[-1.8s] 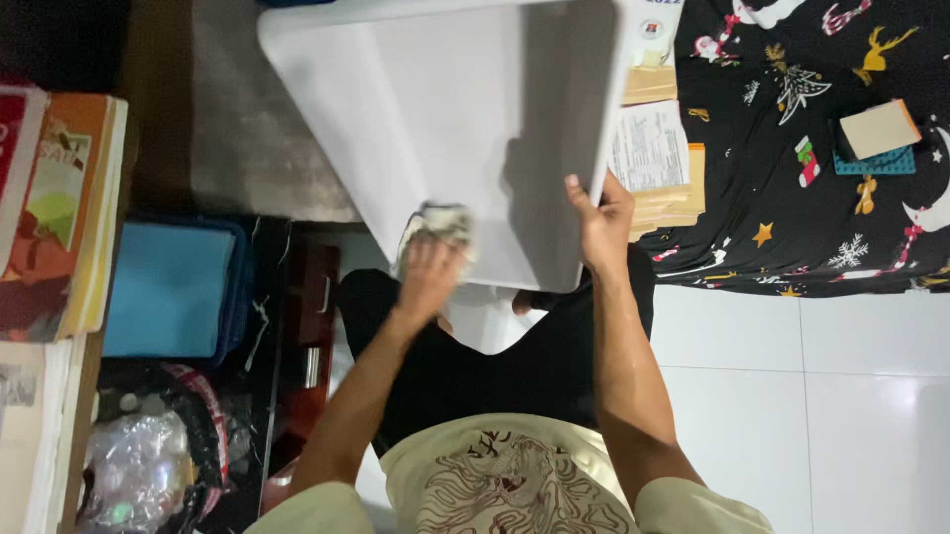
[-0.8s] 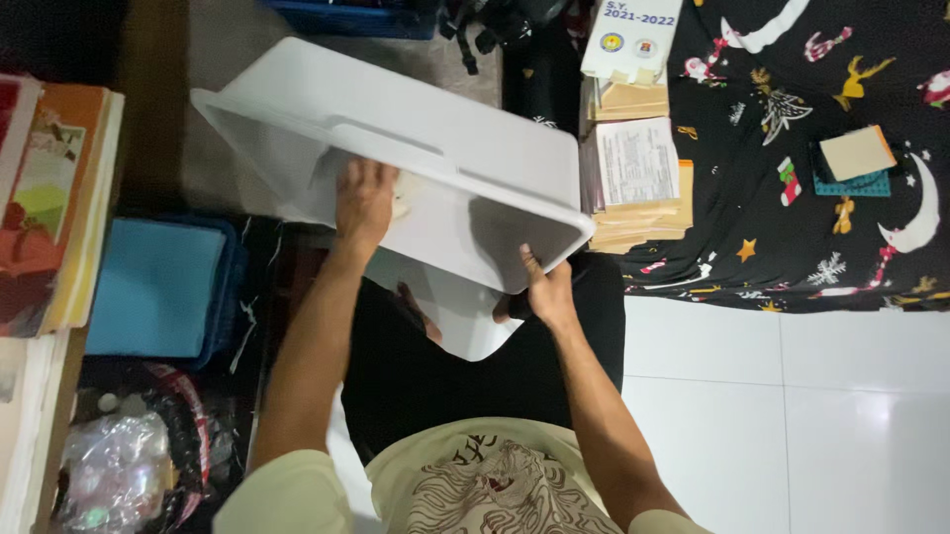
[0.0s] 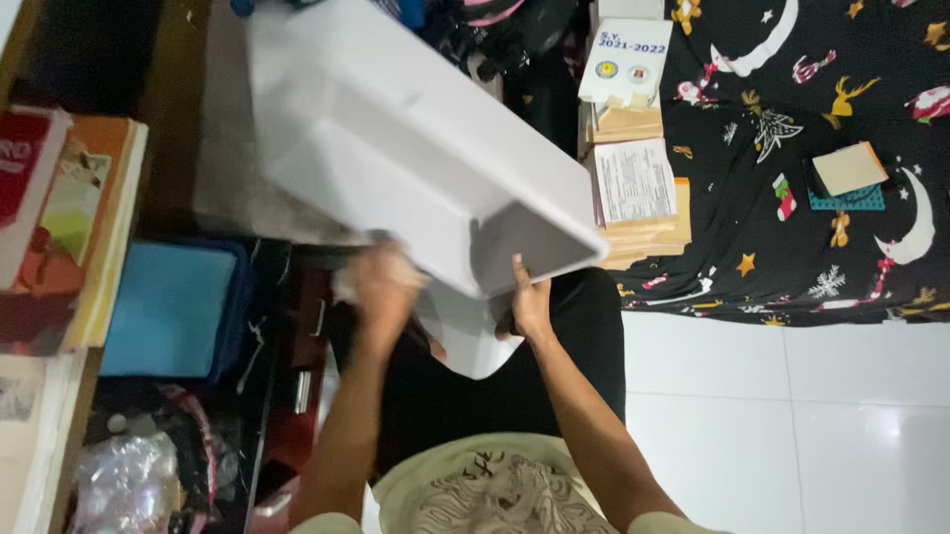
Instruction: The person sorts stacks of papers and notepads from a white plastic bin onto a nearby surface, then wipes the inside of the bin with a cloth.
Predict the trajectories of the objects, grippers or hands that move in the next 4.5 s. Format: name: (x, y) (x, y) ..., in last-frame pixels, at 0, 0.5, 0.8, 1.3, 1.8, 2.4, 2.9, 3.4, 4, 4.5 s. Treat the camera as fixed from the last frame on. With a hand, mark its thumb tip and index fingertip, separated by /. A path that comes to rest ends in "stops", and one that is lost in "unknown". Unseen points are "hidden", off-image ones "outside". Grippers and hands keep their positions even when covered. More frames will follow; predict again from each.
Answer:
white plastic bin: (416, 148) (388, 162) (402, 181) (433, 206) (483, 245) (469, 160) (398, 187) (381, 244) (394, 166) (394, 151)
beige cloth: (364, 279) (429, 258) (374, 306) (366, 270) (301, 231) (498, 308) (413, 333) (357, 385) (454, 276) (467, 281)
left hand: (416, 276)/(396, 253) (423, 236)/(413, 217) (383, 281)/(378, 273) (405, 268)/(376, 235) (319, 203)/(329, 203) (466, 279)/(457, 269) (386, 306)/(383, 290) (352, 344)/(338, 334) (439, 245)/(409, 245) (445, 243)/(442, 245)
right hand: (517, 256)/(525, 246) (484, 274)/(510, 238) (516, 248)/(488, 242) (578, 218)/(554, 251) (629, 235)/(591, 223) (598, 229)/(592, 217) (476, 304)/(494, 275) (446, 343)/(430, 352) (487, 276)/(493, 241) (490, 260)/(502, 237)

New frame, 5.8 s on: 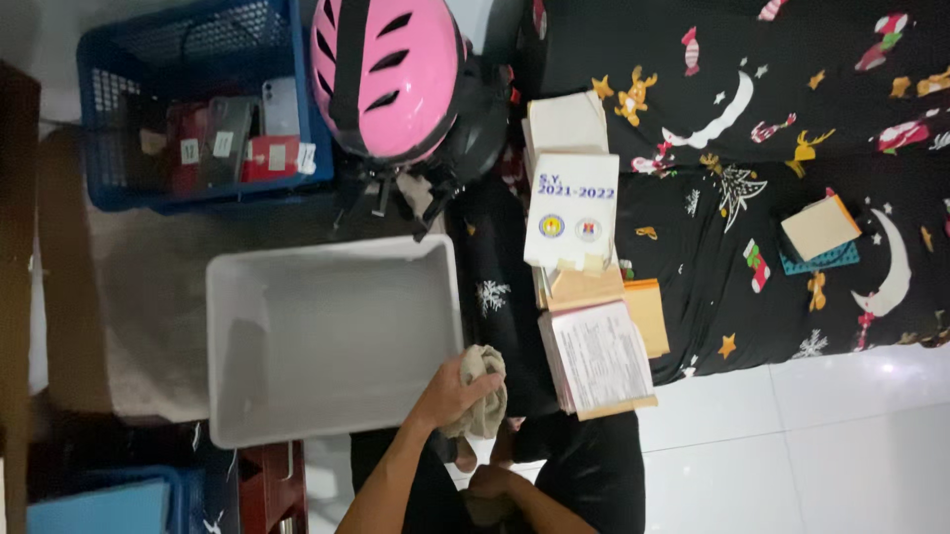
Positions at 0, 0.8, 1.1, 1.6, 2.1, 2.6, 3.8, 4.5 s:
beige cloth: (479, 390) (502, 446) (509, 439) (501, 458) (512, 491) (496, 423) (435, 396) (441, 407)
white and pink pad of printed forms: (603, 357) (603, 357) (603, 357) (603, 357) (603, 357) (603, 357) (615, 362) (618, 432)
left hand: (499, 379)/(498, 375) (486, 466)/(485, 421) (471, 464)/(462, 420) (499, 457)/(485, 437) (529, 509)/(516, 442) (519, 442)/(486, 418) (419, 387)/(413, 370) (426, 400)/(412, 379)
right hand: (459, 468)/(453, 473) (527, 427)/(516, 406) (530, 433)/(530, 411) (530, 427)/(509, 419) (534, 429)/(536, 413) (538, 424)/(520, 409) (618, 366)/(610, 374) (625, 419)/(638, 388)

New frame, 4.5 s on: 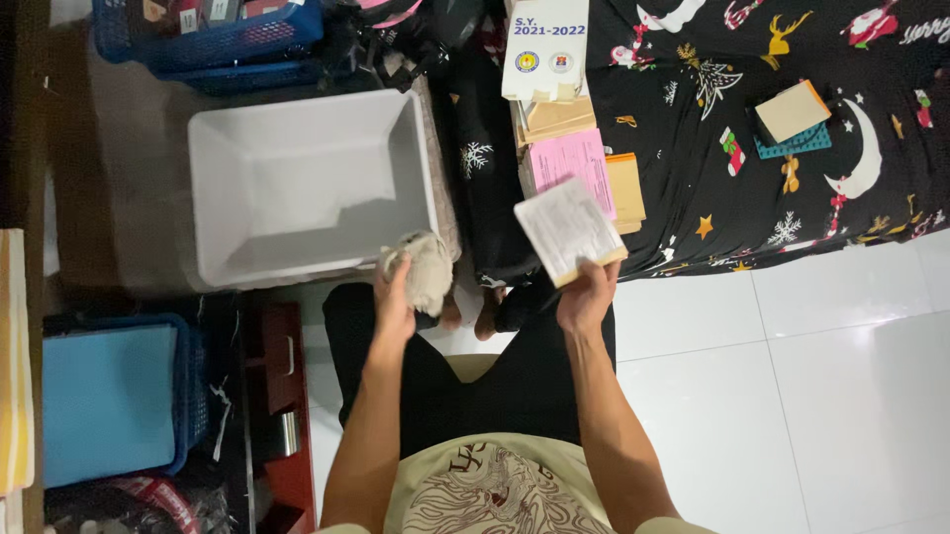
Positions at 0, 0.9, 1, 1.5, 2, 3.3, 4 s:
beige cloth: (420, 271) (450, 307) (450, 307) (452, 336) (463, 334) (470, 306) (500, 286)
white and pink pad of printed forms: (570, 231) (496, 275) (498, 277) (503, 316) (524, 310) (506, 315) (528, 312)
left hand: (406, 259)/(393, 249) (467, 313)/(443, 286) (462, 313)/(437, 286) (463, 349)/(448, 283) (466, 323)/(465, 298) (491, 324)/(486, 290) (513, 315)/(491, 273)
right hand: (586, 264)/(600, 239) (523, 298)/(542, 271) (523, 298)/(540, 286) (545, 316)/(560, 307) (557, 295)/(568, 270) (538, 293)/(530, 265) (520, 304)/(496, 292)

